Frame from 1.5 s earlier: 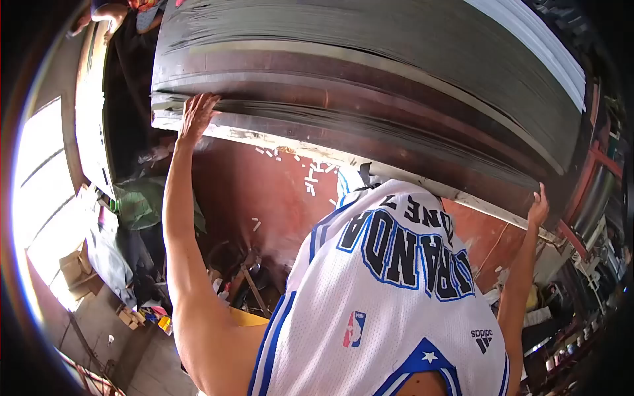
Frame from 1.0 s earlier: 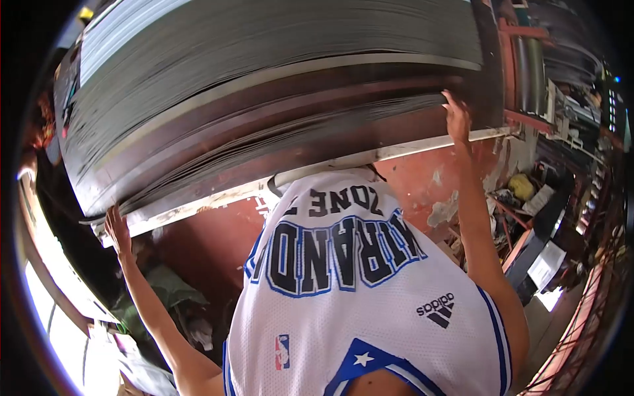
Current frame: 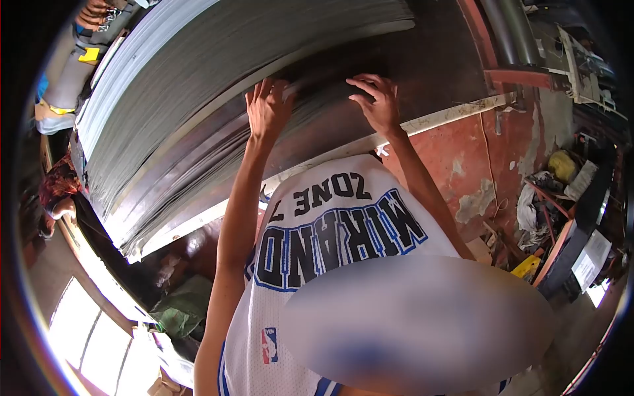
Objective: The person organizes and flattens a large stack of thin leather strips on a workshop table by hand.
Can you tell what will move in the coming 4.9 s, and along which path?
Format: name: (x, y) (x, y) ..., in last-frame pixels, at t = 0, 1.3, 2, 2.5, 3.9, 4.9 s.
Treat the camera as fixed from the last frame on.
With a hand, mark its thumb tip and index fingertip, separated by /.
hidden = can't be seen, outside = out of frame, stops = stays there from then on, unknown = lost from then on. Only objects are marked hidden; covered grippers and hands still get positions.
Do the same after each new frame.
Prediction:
small bundle of dark grey leather strips: (236, 146) (223, 148) (222, 147) (225, 150) (227, 145) (221, 160)
left hand: (294, 96)/(286, 82) (269, 98)/(264, 86) (264, 97)/(261, 90) (273, 99)/(274, 94) (300, 115)/(299, 88) (197, 170)/(197, 161)
right hand: (351, 96)/(349, 80) (334, 94)/(332, 78) (332, 94)/(330, 78) (330, 94)/(334, 73) (328, 94)/(321, 74) (352, 90)/(346, 74)

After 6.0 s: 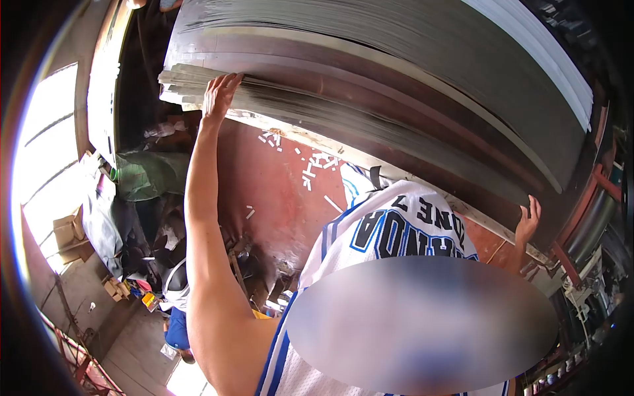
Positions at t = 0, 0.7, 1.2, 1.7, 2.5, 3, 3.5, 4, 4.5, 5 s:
small bundle of dark grey leather strips: (332, 117) (391, 126) (407, 127) (412, 120) (415, 126) (416, 122) (418, 127) (428, 134) stops
left hand: (234, 84)/(241, 72) (413, 104)/(424, 93) (371, 83)/(382, 73) (482, 131)/(491, 126) (477, 144)/(487, 141) (479, 159)/(496, 144) (480, 160)/(502, 149) stops
right hand: (524, 205)/(530, 194) (522, 199)/(530, 189) (506, 179)/(516, 169) (496, 170)/(511, 161) (496, 169)/(512, 160) (499, 171)/(508, 162) (497, 168)/(521, 164) (499, 171)/(524, 168) (500, 171)/(525, 168) (496, 169)/(508, 164)

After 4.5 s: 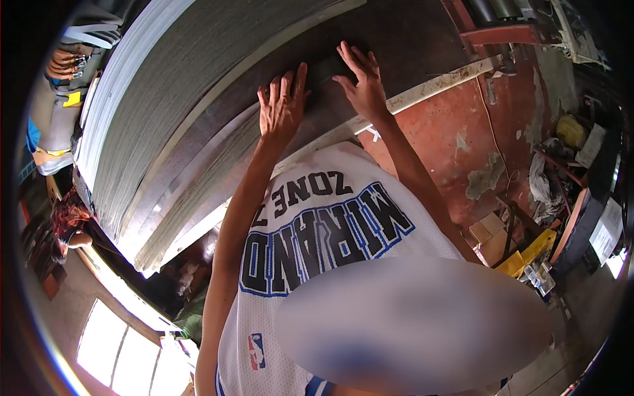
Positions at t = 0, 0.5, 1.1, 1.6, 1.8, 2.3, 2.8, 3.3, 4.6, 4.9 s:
small bundle of dark grey leather strips: (236, 150) (238, 146) (238, 146) (242, 145) (242, 144) (241, 144) (240, 141) (234, 146) (227, 158) (224, 158)
left hand: (308, 94)/(304, 65) (308, 93)/(304, 64) (307, 93)/(305, 64) (311, 93)/(318, 66) (312, 93)/(318, 66) (311, 90)/(319, 65) (304, 94)/(319, 68) (313, 91)/(304, 70) (279, 115)/(276, 91) (278, 110)/(268, 87)
right hand: (335, 75)/(343, 42) (334, 77)/(337, 58) (335, 76)/(334, 53) (335, 77)/(334, 54) (336, 78)/(333, 55) (336, 78)/(335, 55) (339, 78)/(335, 55) (333, 80)/(326, 62) (332, 77)/(326, 60) (335, 74)/(328, 57)

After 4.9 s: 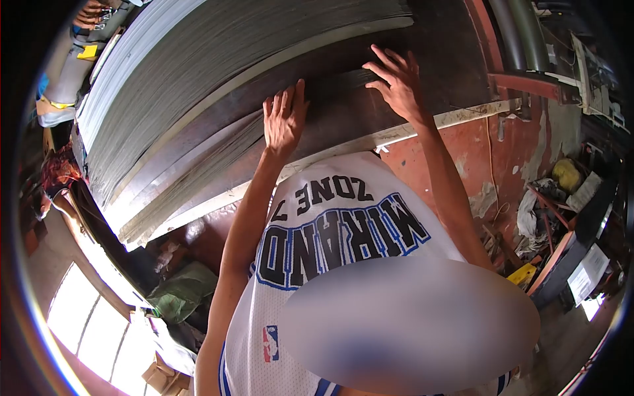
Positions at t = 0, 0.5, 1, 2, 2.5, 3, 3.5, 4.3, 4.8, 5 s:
small bundle of dark grey leather strips: (243, 142) (247, 132) (244, 132) (218, 159) (213, 167) (214, 168) (219, 164) (215, 171) (240, 160) (250, 154)
left hand: (306, 105)/(303, 80) (320, 89)/(316, 69) (321, 89)/(317, 68) (224, 164)/(199, 152) (192, 194)/(168, 184) (165, 207)/(148, 197) (152, 219)/(139, 209) (149, 227)/(148, 229) (159, 195)/(153, 187) (291, 143)/(280, 117)
right hand: (368, 82)/(366, 65) (385, 69)/(381, 50) (361, 44)/(360, 35) (349, 75)/(339, 60) (387, 65)/(378, 49) (432, 60)/(427, 43) (446, 59)/(440, 42) (462, 59)/(456, 42) (456, 63)/(450, 45) (441, 64)/(435, 47)

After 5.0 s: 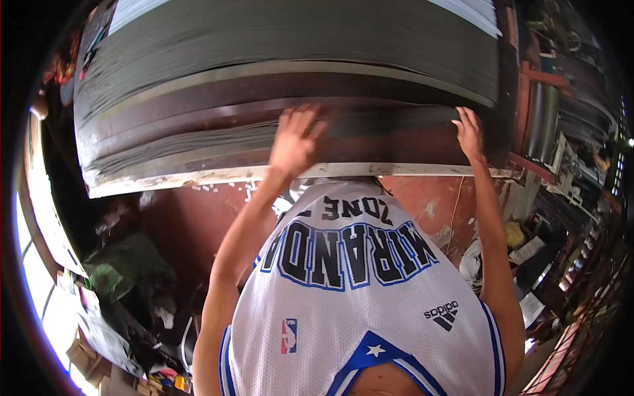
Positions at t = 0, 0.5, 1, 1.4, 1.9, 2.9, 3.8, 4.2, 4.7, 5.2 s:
small bundle of dark grey leather strips: (269, 134) (265, 121) (263, 112) (267, 115) (267, 115) (274, 112) (284, 109) stops
left hand: (326, 139)/(332, 112) (355, 116)/(364, 92) (350, 106)/(373, 86) (360, 106)/(372, 83) (358, 107)/(365, 86) (360, 104)/(370, 84) (360, 103)/(369, 84) (362, 102)/(369, 83) (364, 100)/(371, 81) (363, 109)/(371, 90)
right hand: (456, 121)/(458, 107) (409, 106)/(413, 92) (389, 103)/(392, 88) (386, 104)/(391, 87) (400, 112)/(407, 84) (466, 175)/(465, 151) (510, 177)/(502, 140) (468, 65)/(469, 63) (433, 82)/(438, 73) (437, 74)/(440, 73)

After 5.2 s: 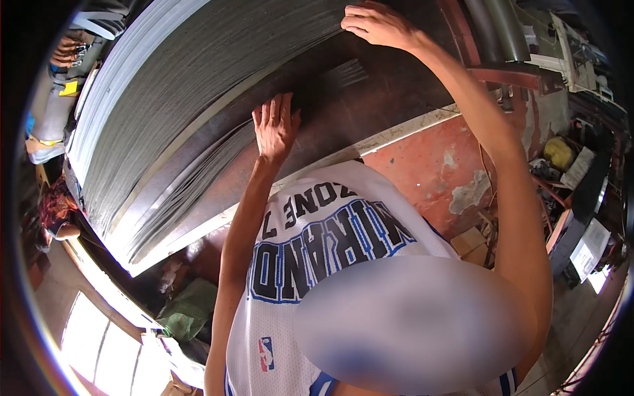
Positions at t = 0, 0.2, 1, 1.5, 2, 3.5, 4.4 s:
small bundle of dark grey leather strips: (224, 155) (224, 155) (231, 133) (235, 124) (241, 118) (245, 126) (245, 128)
left hand: (297, 110)/(290, 92) (297, 108)/(289, 89) (317, 74)/(307, 55) (320, 67)/(309, 49) (322, 65)/(310, 47) (324, 73)/(313, 54) (323, 72)/(311, 56)
right hand: (350, 31)/(353, 28) (354, 32)/(354, 30) (368, 33)/(348, 31) (395, 29)/(383, 17) (373, 68)/(412, 50) (371, 52)/(382, 30) (383, 40)/(382, 30)

